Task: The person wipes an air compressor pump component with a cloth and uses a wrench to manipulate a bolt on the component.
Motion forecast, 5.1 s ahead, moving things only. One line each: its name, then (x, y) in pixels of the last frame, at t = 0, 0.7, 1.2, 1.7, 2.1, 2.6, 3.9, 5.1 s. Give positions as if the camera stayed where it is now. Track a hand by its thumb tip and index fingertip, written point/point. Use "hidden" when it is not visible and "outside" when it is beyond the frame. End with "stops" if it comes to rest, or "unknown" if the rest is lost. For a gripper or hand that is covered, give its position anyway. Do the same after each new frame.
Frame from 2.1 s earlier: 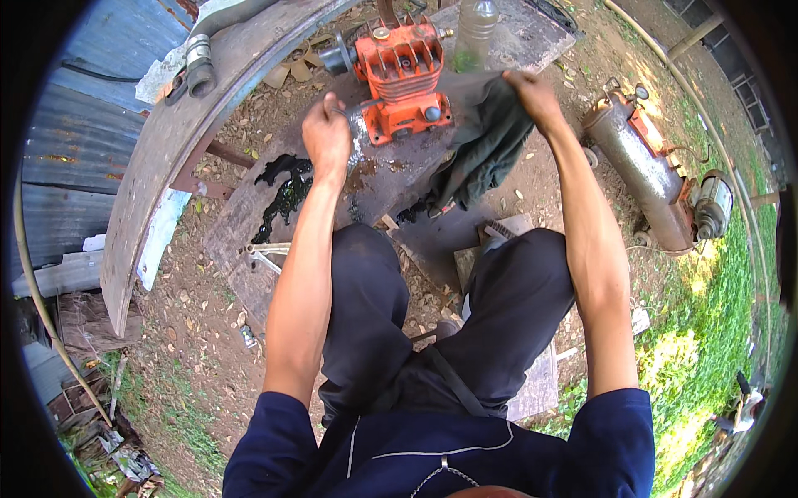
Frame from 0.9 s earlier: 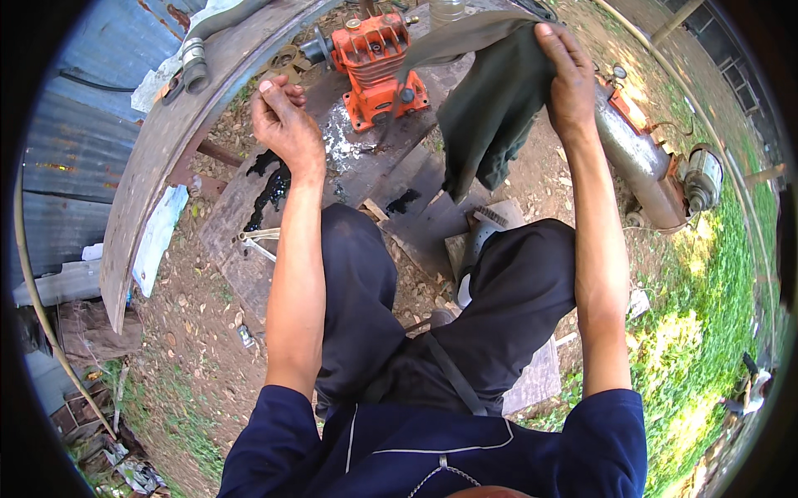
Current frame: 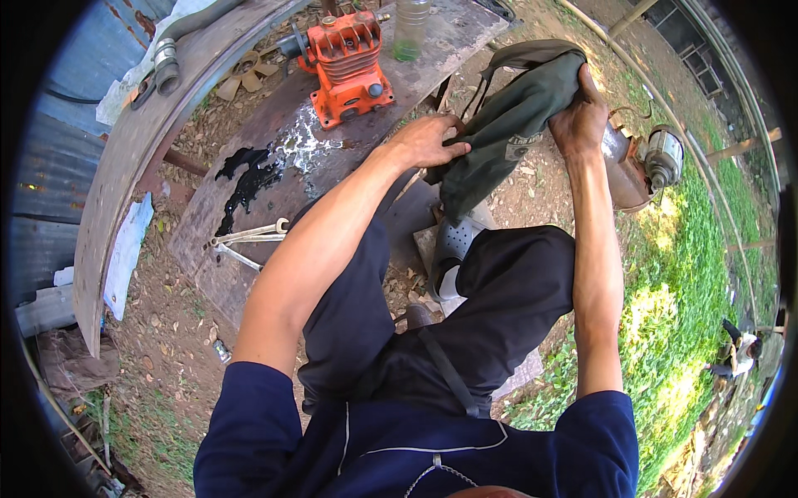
dark green printed cloth: (511, 122) (468, 126) (400, 126) (372, 131) (381, 125) (377, 125) (370, 128) (379, 116)
left hand: (471, 150)/(461, 124) (444, 85)/(439, 85) (380, 68)/(372, 74) (320, 89)/(317, 102) (325, 78)/(326, 88) (306, 85)/(313, 97) (294, 77)/(295, 91) (308, 71)/(316, 75)
right hand: (585, 67)/(567, 55) (547, 82)/(559, 85) (440, 75)/(435, 86) (401, 82)/(404, 91) (403, 52)/(409, 57) (395, 62)/(408, 61) (393, 58)/(405, 55) (405, 49)/(413, 53)

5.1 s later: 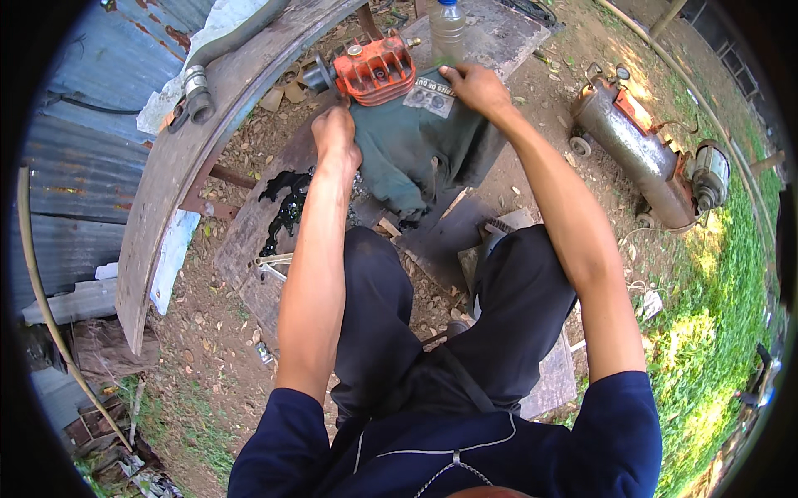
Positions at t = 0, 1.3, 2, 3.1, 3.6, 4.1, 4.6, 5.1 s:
dark green printed cloth: (418, 139) (407, 149) (406, 141) (417, 130) (402, 135) (433, 136) (440, 163) (396, 138)
left hand: (342, 95)/(351, 97) (336, 109)/(335, 109) (336, 96)/(341, 92) (333, 95)/(343, 88) (310, 112)/(314, 103) (369, 108)/(375, 103) (375, 112)/(379, 112) (327, 100)/(334, 101)
right hand: (439, 69)/(449, 71) (430, 75)/(441, 84) (435, 58)/(440, 66) (450, 53)/(453, 58) (432, 50)/(437, 56) (471, 74)/(482, 80) (469, 95)/(480, 101) (419, 68)/(434, 71)

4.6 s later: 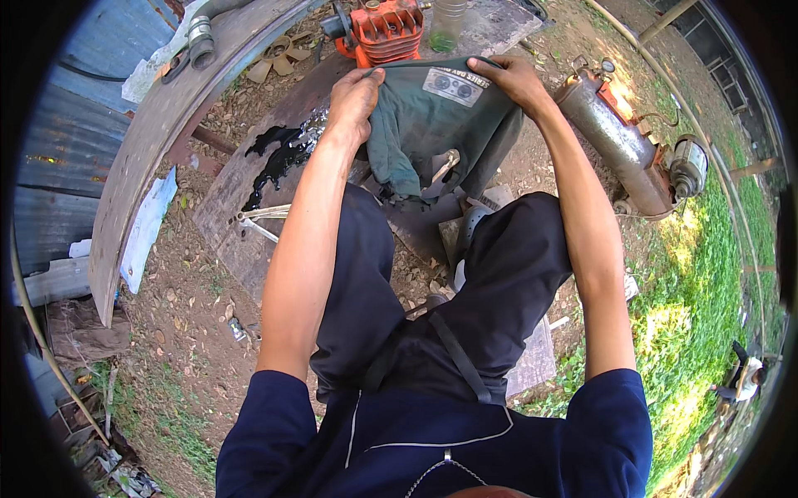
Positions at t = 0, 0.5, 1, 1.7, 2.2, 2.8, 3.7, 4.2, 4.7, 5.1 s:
dark green printed cloth: (436, 122) (395, 97) (389, 100) (412, 92) (412, 91) (416, 94) (420, 96) (410, 89) (422, 89) (404, 92)
left hand: (379, 68)/(381, 71) (332, 54)/(338, 57) (323, 61)/(327, 59) (352, 54)/(356, 50) (352, 51)/(361, 50) (362, 60)/(366, 63) (337, 56)/(347, 54) (336, 58)/(350, 52) (343, 56)/(357, 49) (325, 61)/(330, 58)
right hand: (470, 62)/(477, 71) (425, 34)/(436, 41) (422, 30)/(432, 34) (449, 26)/(453, 33) (452, 26)/(456, 33) (455, 36)/(464, 50) (452, 40)/(464, 46) (439, 22)/(452, 28) (462, 24)/(471, 35) (443, 34)/(453, 35)

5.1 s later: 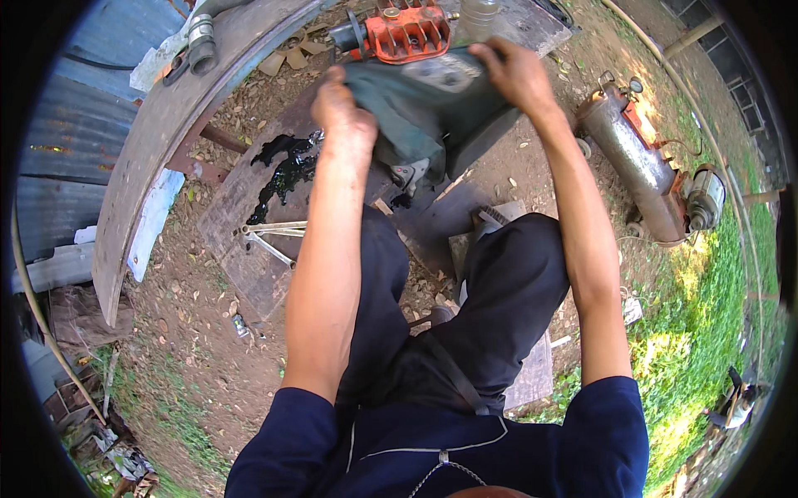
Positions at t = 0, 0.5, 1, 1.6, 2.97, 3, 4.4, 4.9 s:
dark green printed cloth: (426, 107) (428, 138) (417, 114) (417, 124) (449, 108) (457, 109) (437, 107) (484, 118)
left hand: (342, 66)/(348, 63) (376, 93)/(379, 98) (345, 61)/(344, 59) (323, 70)/(325, 69) (376, 65)/(380, 75) (384, 68)/(387, 80) (358, 54)/(359, 52) (426, 93)/(433, 98)
right hand: (474, 47)/(484, 47) (485, 76)/(494, 76) (462, 47)/(474, 47) (459, 56)/(477, 74) (487, 40)/(492, 48) (494, 43)/(500, 52) (463, 51)/(470, 57) (542, 48)/(528, 51)

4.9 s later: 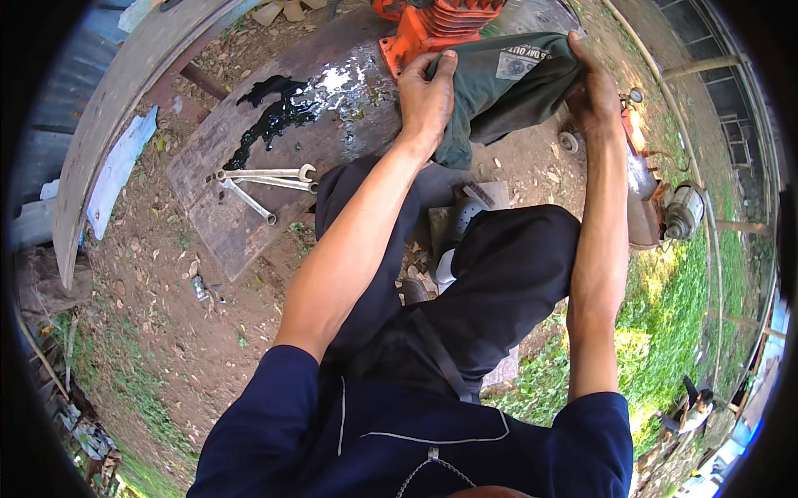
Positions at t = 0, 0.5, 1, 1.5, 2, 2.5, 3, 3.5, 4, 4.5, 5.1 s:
dark green printed cloth: (501, 90) (482, 91) (483, 104) (517, 88) (541, 117) (524, 58) (526, 94) (537, 161) (488, 171) (466, 176) (485, 172)
left hand: (448, 53)/(452, 60) (439, 57)/(452, 68) (449, 23)/(445, 18) outside outside outside outside (554, 166)/(548, 86) (496, 157)/(503, 99) (484, 146)/(483, 85) (502, 142)/(510, 79)
right hand: (573, 37)/(557, 37) (517, 48)/(507, 43) (500, 54)/(498, 30) (542, 43)/(552, 29) (563, 76)/(573, 59) (546, 27)/(555, 16) (557, 27)/(568, 25) (575, 105)/(571, 90) (519, 120)/(511, 104) (503, 106)/(500, 85) (546, 117)/(536, 106)

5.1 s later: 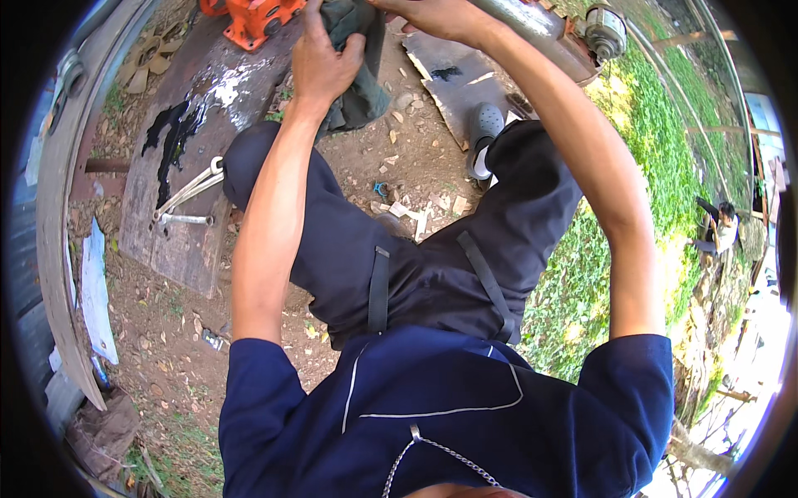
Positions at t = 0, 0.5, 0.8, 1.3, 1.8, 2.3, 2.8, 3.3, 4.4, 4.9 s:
dark green printed cloth: (352, 65) (418, 53) (444, 54) (400, 38) (372, 71) (347, 118) (352, 107) (374, 108) (322, 86) (325, 53)
wire brush: (520, 107) (520, 107) (524, 117) (515, 102) (406, 237) (393, 183) (428, 132) (417, 117) (354, 7) outside
small stool with gray seat: (391, 225) (391, 225) (391, 225) (391, 225) (391, 279) (399, 233) (450, 193) (445, 182) (407, 148) (407, 148)
left hand: (353, 34)/outside (418, 39)/outside (434, 49)/(424, 13) (402, 32)/(385, 6) (365, 65)/(340, 49) (341, 122)/(315, 100) (355, 116)/(325, 102) (368, 114)/(341, 94) (303, 89)/(260, 67) (315, 45)/(261, 42)
right hand: outside (511, 81)/(519, 83) (532, 136)/(541, 124) (517, 119)/(531, 122) (399, 244)/(409, 257) (396, 198)/(408, 204) (433, 145)/(451, 150) (432, 126)/(447, 123) (383, 18)/(397, 7) outside

